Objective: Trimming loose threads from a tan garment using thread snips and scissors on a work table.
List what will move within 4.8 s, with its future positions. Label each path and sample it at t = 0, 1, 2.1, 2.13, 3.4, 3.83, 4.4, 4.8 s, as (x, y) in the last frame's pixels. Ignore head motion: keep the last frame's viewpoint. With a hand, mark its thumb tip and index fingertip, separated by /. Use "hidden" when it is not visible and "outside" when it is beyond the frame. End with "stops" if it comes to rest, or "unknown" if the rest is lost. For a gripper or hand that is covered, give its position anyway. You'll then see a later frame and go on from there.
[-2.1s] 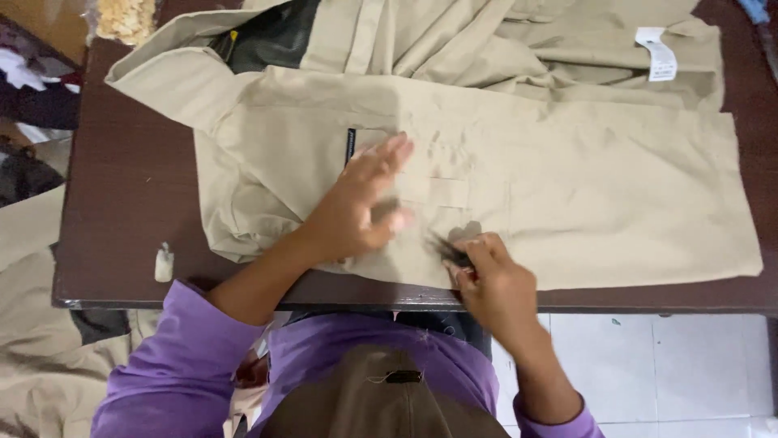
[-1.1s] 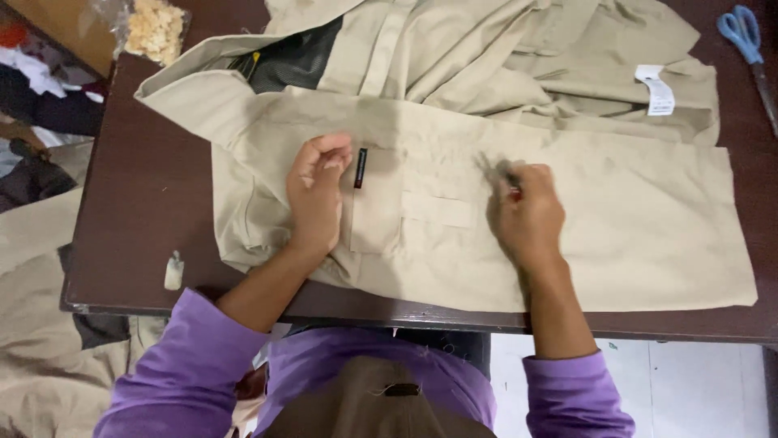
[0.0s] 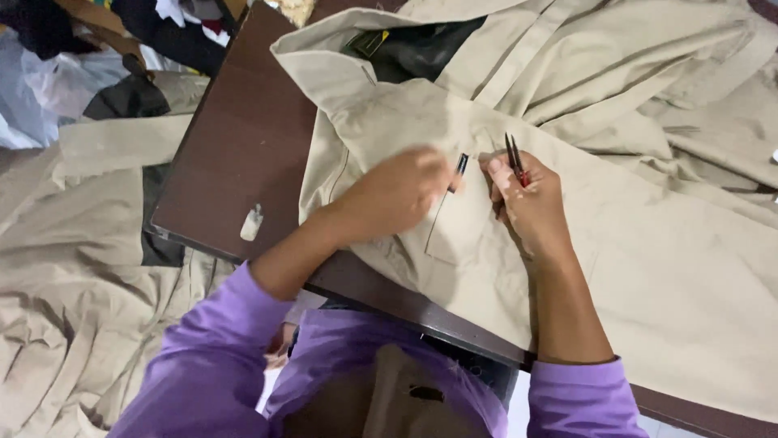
black and red thread snips: (515, 161) (459, 268) (527, 195) (526, 174) (484, 166) (500, 163) (502, 172) (511, 164)
tan shirt with flap pocket: (559, 176) (558, 183) (559, 173) (559, 173) (559, 173) (559, 173) (566, 159) (566, 159)
left hand: (437, 196)/(446, 193) (427, 247)/(420, 243) (416, 324)/(416, 307) (430, 293)/(431, 270) (326, 230)/(316, 232) (412, 204)/(410, 196) (455, 153)/(457, 141) (469, 170)/(478, 146)
right hand: (491, 159)/(485, 170) (459, 282)/(457, 264) (526, 210)/(520, 183) (530, 187)/(523, 162) (494, 177)/(492, 155) (503, 176)/(507, 155) (483, 187)/(494, 166) (486, 190)/(488, 170)

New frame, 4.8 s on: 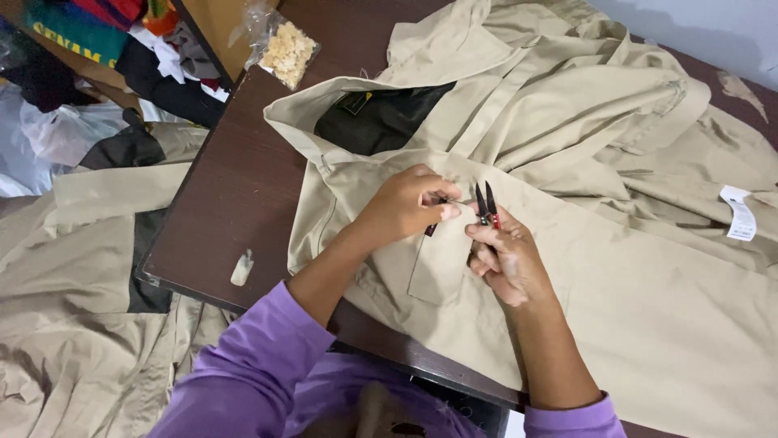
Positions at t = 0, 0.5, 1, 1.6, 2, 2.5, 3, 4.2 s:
black and red thread snips: (487, 207) (479, 217) (458, 220) (461, 220) (463, 217) (468, 214) (539, 185) (505, 215)
left hand: (450, 213)/(457, 191) (440, 198)/(443, 194) (435, 199)/(432, 198) (433, 194)/(433, 197) (432, 192)/(430, 195) (432, 189)/(430, 192) (479, 268)/(460, 253) (398, 233)/(400, 235)
right hand: (467, 231)/(467, 212) (475, 228)/(481, 202) (460, 231)/(463, 219) (459, 228)/(462, 221) (459, 222)/(461, 211) (461, 214)/(455, 203) (524, 191)/(518, 193) (492, 208)/(490, 208)

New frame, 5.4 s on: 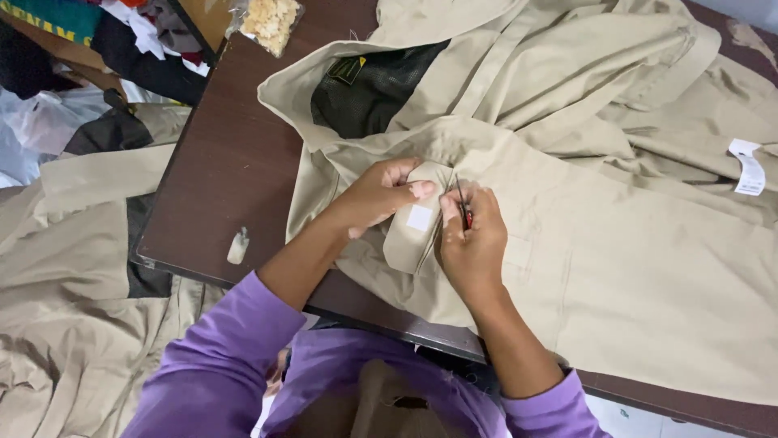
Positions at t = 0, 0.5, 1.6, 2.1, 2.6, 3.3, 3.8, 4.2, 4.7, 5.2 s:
black and red thread snips: (464, 208) (493, 358) (452, 230) (466, 253) (472, 245) (463, 247) (438, 255) (524, 240) (500, 258) (448, 270)
left hand: (440, 186)/(439, 189) (428, 185)/(441, 179) (430, 180)/(434, 183) (426, 177)/(438, 177) (426, 175)/(439, 171) (428, 177)/(440, 171) (422, 178)/(428, 167) (430, 242)/(436, 236) (427, 245)/(424, 243) (423, 233)/(421, 236)
right hand: (448, 196)/(450, 199) (461, 374)/(483, 372) (438, 227)/(443, 230) (448, 266)/(453, 260) (452, 253)/(466, 259) (445, 246)/(450, 257) (429, 263)/(432, 256) (490, 245)/(494, 254) (490, 255)/(483, 237) (439, 277)/(442, 255)

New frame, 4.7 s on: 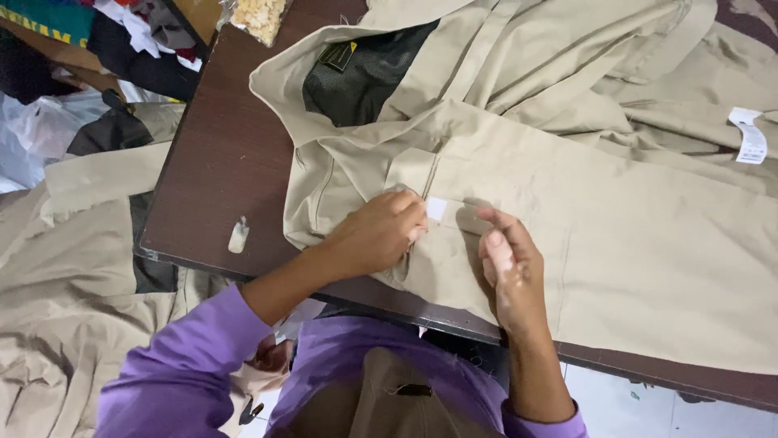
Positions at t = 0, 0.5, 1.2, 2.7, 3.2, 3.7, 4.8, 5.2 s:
black and red thread snips: (498, 236) (446, 249) (496, 233) (502, 200) (496, 203) (501, 201) (497, 239) (476, 231)
left hand: (425, 227)/(423, 226) (420, 215)/(418, 218) (363, 305)/(346, 320) (451, 215)/(457, 193) (445, 213)/(451, 201) (454, 234)/(443, 210) (452, 237)/(440, 223) (453, 238)/(443, 222)
right hand: (487, 233)/(481, 217) (438, 257)/(439, 234) (476, 236)/(483, 208) (473, 211)/(471, 206) (468, 211)/(468, 209) (474, 214)/(473, 208) (476, 247)/(488, 240) (463, 237)/(475, 224)

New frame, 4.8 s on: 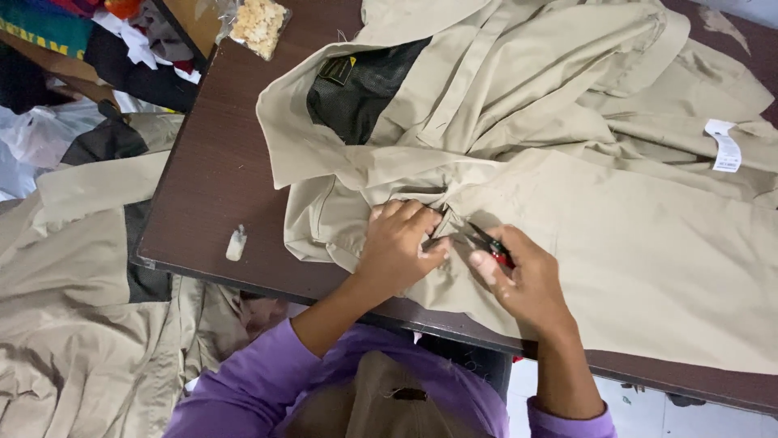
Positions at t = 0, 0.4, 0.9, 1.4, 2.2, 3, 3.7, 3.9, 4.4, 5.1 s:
black and red thread snips: (490, 245) (469, 237) (495, 231) (494, 227) (454, 238) (462, 236) (461, 240) (462, 240) (462, 243) (458, 260)
left hand: (447, 242)/(435, 229) (447, 243)/(438, 228) (450, 241)/(438, 226) (395, 237)/(404, 238) (410, 248)/(414, 237) (403, 241)/(407, 240) (412, 249)/(414, 251) (399, 232)/(407, 239) (423, 255)/(424, 247) (405, 243)/(406, 246)
right hand: (470, 252)/(481, 245) (457, 242)/(468, 230) (473, 232)/(471, 235) (491, 236)/(482, 236) (440, 239)/(443, 257) (443, 235)/(449, 260) (444, 238)/(450, 261) (444, 238)/(449, 259) (438, 239)/(444, 257) (433, 263)/(444, 249)

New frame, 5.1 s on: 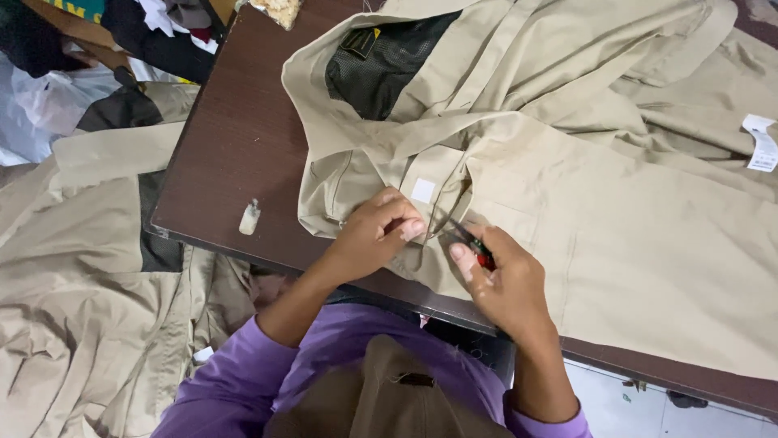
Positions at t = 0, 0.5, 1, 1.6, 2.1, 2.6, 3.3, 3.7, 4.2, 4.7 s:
black and red thread snips: (474, 245) (448, 246) (491, 247) (459, 236) (450, 236) (484, 241) (528, 264) (450, 246) (470, 258) (442, 208)
left hand: (420, 224)/(420, 227) (422, 226)/(423, 229) (429, 227)/(429, 220) (432, 230)/(425, 229) (426, 236)/(423, 225) (415, 234)/(417, 233) (343, 323)/(331, 326) (392, 214)/(395, 201) (402, 198)/(398, 178) (419, 195)/(417, 178)
right hand: (449, 246)/(459, 233) (441, 257)/(458, 247) (466, 249)/(483, 236) (454, 252)/(470, 236) (457, 246)/(471, 243) (482, 252)/(496, 243) (509, 278)/(513, 245) (439, 252)/(428, 239) (446, 263)/(455, 274) (442, 218)/(444, 206)

